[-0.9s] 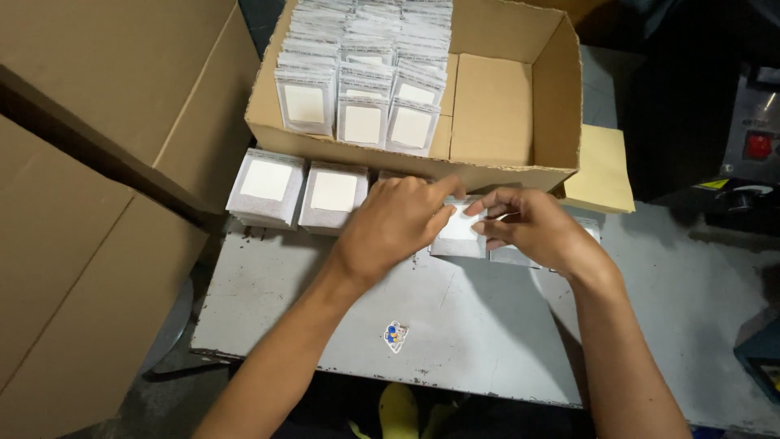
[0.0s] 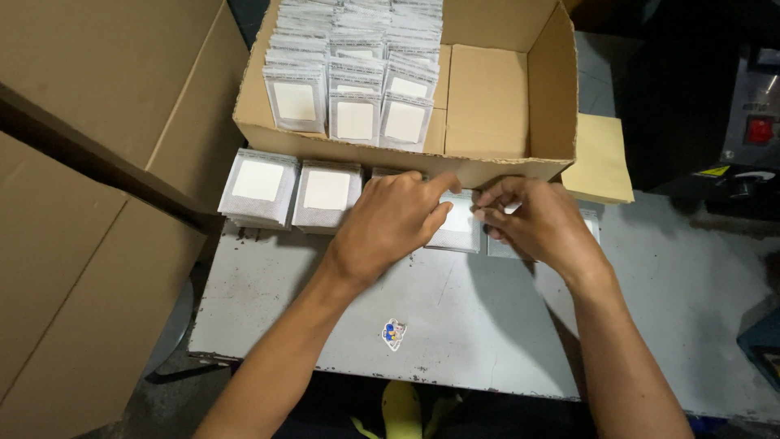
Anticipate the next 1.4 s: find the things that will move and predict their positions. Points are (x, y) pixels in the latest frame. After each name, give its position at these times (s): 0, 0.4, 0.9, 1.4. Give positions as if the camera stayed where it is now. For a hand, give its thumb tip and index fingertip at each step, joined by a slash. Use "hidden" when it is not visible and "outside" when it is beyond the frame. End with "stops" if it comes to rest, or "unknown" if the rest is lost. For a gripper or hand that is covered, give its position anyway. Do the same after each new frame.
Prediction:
left hand: (443, 204)/(455, 180) (448, 185)/(454, 165) (442, 177)/(442, 167) (406, 134)/(409, 117)
right hand: (485, 220)/(479, 205) (459, 248)/(447, 219) stops

